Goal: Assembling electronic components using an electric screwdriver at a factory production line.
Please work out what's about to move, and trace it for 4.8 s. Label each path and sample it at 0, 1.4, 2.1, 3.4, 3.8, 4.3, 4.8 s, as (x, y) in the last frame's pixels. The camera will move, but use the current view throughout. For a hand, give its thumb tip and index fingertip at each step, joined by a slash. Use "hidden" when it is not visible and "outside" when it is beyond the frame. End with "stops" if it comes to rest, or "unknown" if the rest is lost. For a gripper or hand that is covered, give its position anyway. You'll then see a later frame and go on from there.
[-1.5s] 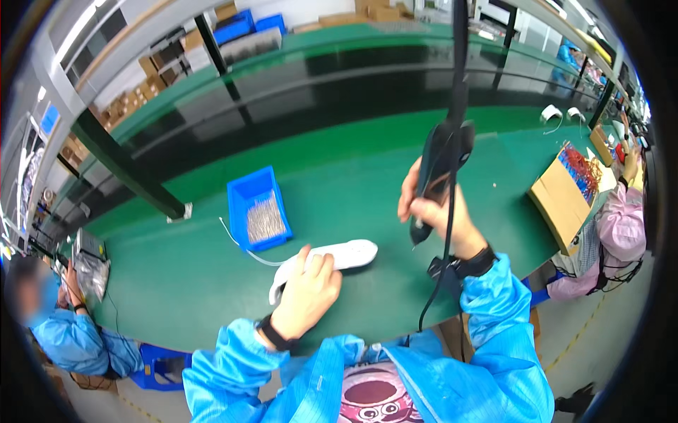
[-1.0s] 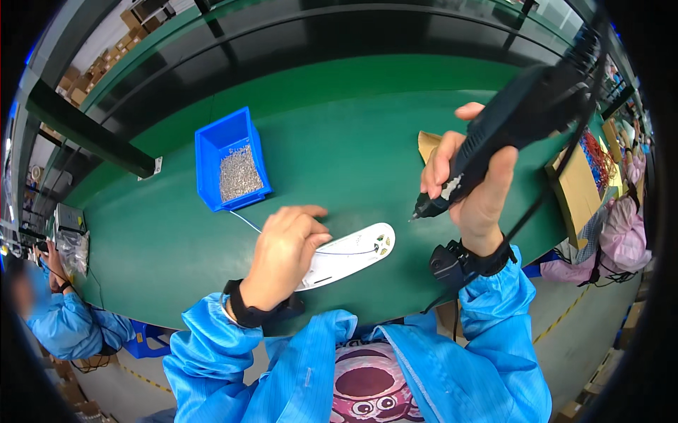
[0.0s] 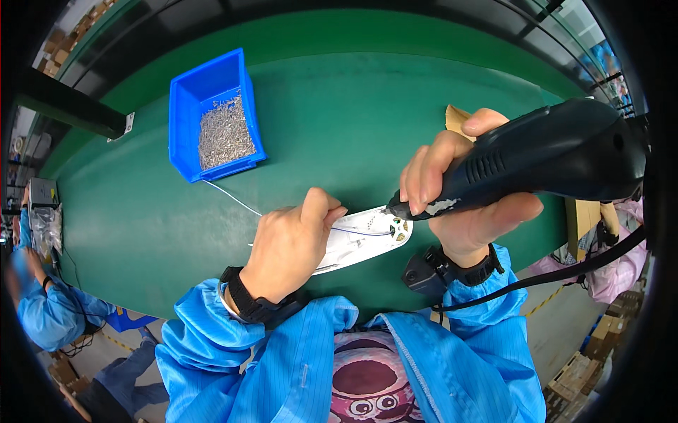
black electric screwdriver: (524, 157) (564, 245) (563, 268) (545, 227) (541, 238) (520, 222) (505, 246)
curved white housing with wire: (339, 241) (327, 227) (327, 227) (327, 227) (327, 227) (328, 236) (327, 237)
left hand: (336, 212)/(322, 208) (366, 259)/(361, 255) (366, 259)/(361, 255) (350, 248)/(350, 241) (346, 246)/(345, 240) (319, 223)/(307, 221) (321, 219)/(307, 218)
right hand: (556, 214)/(456, 110) (578, 325)/(536, 194) (554, 342)/(479, 221) (555, 291)/(484, 168) (547, 305)/(477, 173) (523, 294)/(432, 170) (486, 322)/(421, 208)

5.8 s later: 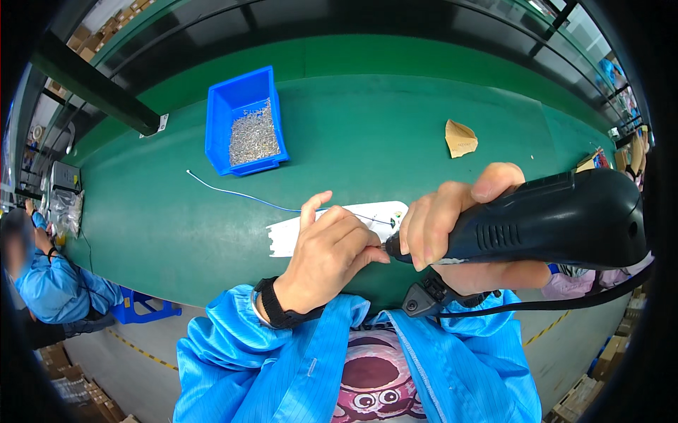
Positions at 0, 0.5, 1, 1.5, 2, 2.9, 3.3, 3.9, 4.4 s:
black electric screwdriver: (530, 222) (521, 206) (512, 200) (506, 181) (536, 160) (518, 157) (503, 156) (484, 155) (518, 156)
curved white housing with wire: (339, 224) (346, 223) (347, 225) (344, 215) (190, 91) (246, 48) stops
left hand: (378, 253)/(370, 246) (353, 256)/(350, 203) (355, 253)/(352, 206) (353, 241)/(350, 199) (187, 110)/(205, 54) (263, 101)/(261, 101) (279, 122)/(278, 122) (282, 124)/(278, 119) (381, 234)/(384, 225)
right hand: (545, 289)/(486, 180) (529, 258)/(465, 172) (525, 254)/(458, 170) (504, 230)/(445, 152) (545, 192)/(496, 132) (529, 185)/(474, 127) (527, 176)/(475, 123) (467, 155)/(456, 108) (537, 191)/(478, 112)

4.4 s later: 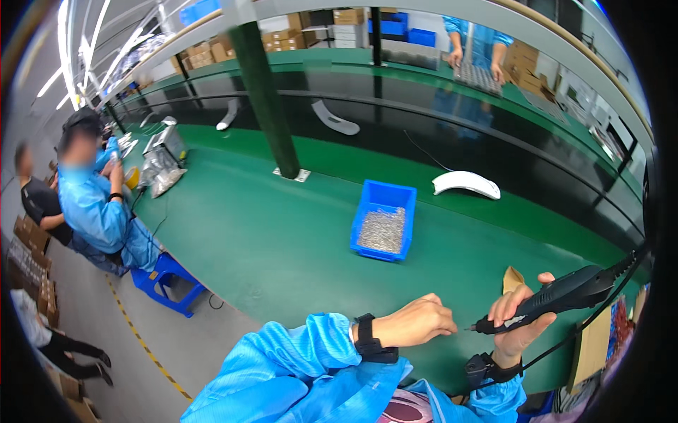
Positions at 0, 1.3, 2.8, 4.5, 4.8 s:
black electric screwdriver: (553, 298) (543, 309) (555, 309) (508, 277) (510, 276)
curved white housing with wire: (335, 121) (367, 124) (400, 313) stops
left hand: (449, 335)/(453, 331) (354, 137)/(359, 124) (389, 234)/(392, 217) (400, 318)/(402, 315) (402, 316)/(403, 314)
right hand: (557, 318)/(541, 269) (537, 334)/(526, 286) (564, 327)/(551, 278) (496, 298)/(480, 260) (497, 297)/(480, 259)

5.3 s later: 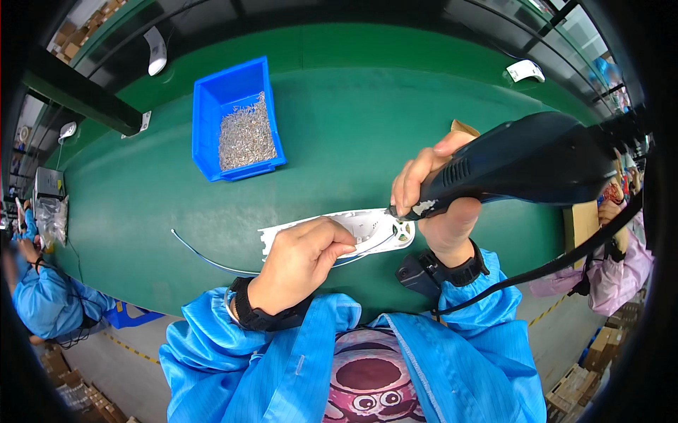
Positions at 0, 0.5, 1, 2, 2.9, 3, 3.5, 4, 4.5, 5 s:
black electric screwdriver: (506, 166) (523, 168) (517, 193) (481, 191) (464, 205) (458, 187) (488, 195) (491, 195) (485, 201) (471, 193)
curved white housing with wire: (339, 233) (340, 230) (327, 215) (324, 221) (322, 219) (322, 217) (321, 207) stops
left hand: (348, 246)/(345, 242) (348, 241)/(351, 236) (348, 237)/(350, 233) (315, 208)/(312, 205) (327, 209)/(324, 194) (327, 211)/(327, 194) (348, 233)/(356, 187) (347, 239)/(332, 156) (336, 238)/(336, 186) (339, 234)/(337, 189)
right hand: (477, 219)/(428, 141) (515, 220)/(449, 129) (530, 259)/(470, 145) (470, 244)/(407, 157) (446, 257)/(396, 170) (445, 242)/(393, 155) (487, 255)/(422, 160) (489, 246)/(437, 158) (475, 245)/(429, 169) (465, 244)/(436, 167)

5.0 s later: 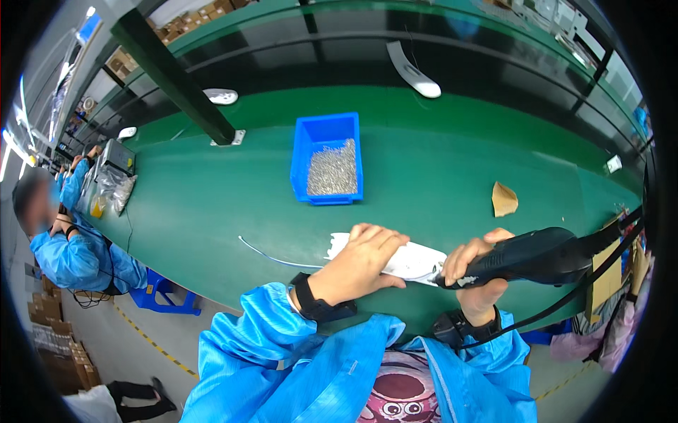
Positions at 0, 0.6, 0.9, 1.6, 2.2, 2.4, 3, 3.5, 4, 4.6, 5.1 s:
black electric screwdriver: (519, 259) (542, 227) (549, 229) (555, 224) (538, 204) (541, 204) (546, 211) (551, 206) (536, 192) (512, 171) (537, 228)
curved white housing with wire: (392, 257) (295, 50) (480, 106) stops
curved white housing with wire: (412, 72) (412, 72) (412, 72) (447, 72) (210, 184) (225, 192) stops
curved white housing with wire: (219, 96) (219, 96) (219, 96) (219, 96) (219, 96) (219, 96) (289, 71) (381, 252) stops
left hand: (398, 282)/(407, 241) (300, 78)/(304, 50) (369, 75)/(366, 67) (457, 98)/(462, 84) (215, 182)/(219, 168) (235, 180)/(237, 164) (278, 82)/(277, 82) (351, 278)/(359, 269) (324, 168)/(322, 158) (321, 162)/(320, 163) (399, 271)/(401, 263)
right hand: (507, 300)/(495, 234) (538, 251)/(522, 200) (545, 247)/(534, 203) (545, 239)/(535, 196) (534, 226)/(518, 183) (533, 224)/(520, 182) (535, 231)/(528, 189) (541, 230)/(523, 182) (511, 223)/(496, 171) (469, 195)/(477, 160) (555, 270)/(508, 179)

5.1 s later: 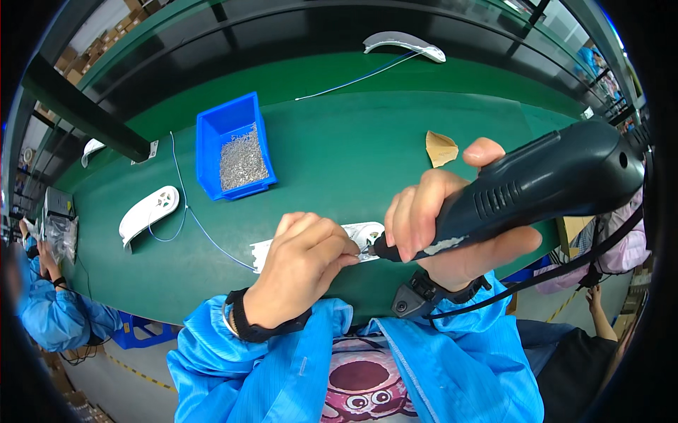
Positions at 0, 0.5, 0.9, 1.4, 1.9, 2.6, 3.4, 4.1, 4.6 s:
black electric screwdriver: (519, 190) (508, 213) (486, 190) (453, 160) (440, 161) (443, 165) (456, 193) (459, 190) (431, 204)
curved white housing with wire: (320, 245) (320, 245) (320, 245) (322, 247) (320, 244) (319, 240) (297, 243) stops
left hand: (349, 264)/(348, 256) (355, 253)/(350, 250) (330, 238)/(323, 236) (305, 238)/(296, 237) (304, 237)/(297, 232) (302, 233)/(300, 227) (342, 250)/(339, 243) (262, 183)/(256, 154) (232, 164)/(233, 162)
right hand: (551, 242)/(466, 130) (503, 290)/(430, 177) (498, 250)/(428, 145) (457, 202)/(405, 136) (435, 201)/(394, 140) (453, 200)/(395, 124) (482, 247)/(404, 154) (476, 248)/(403, 152) (437, 257)/(378, 170)

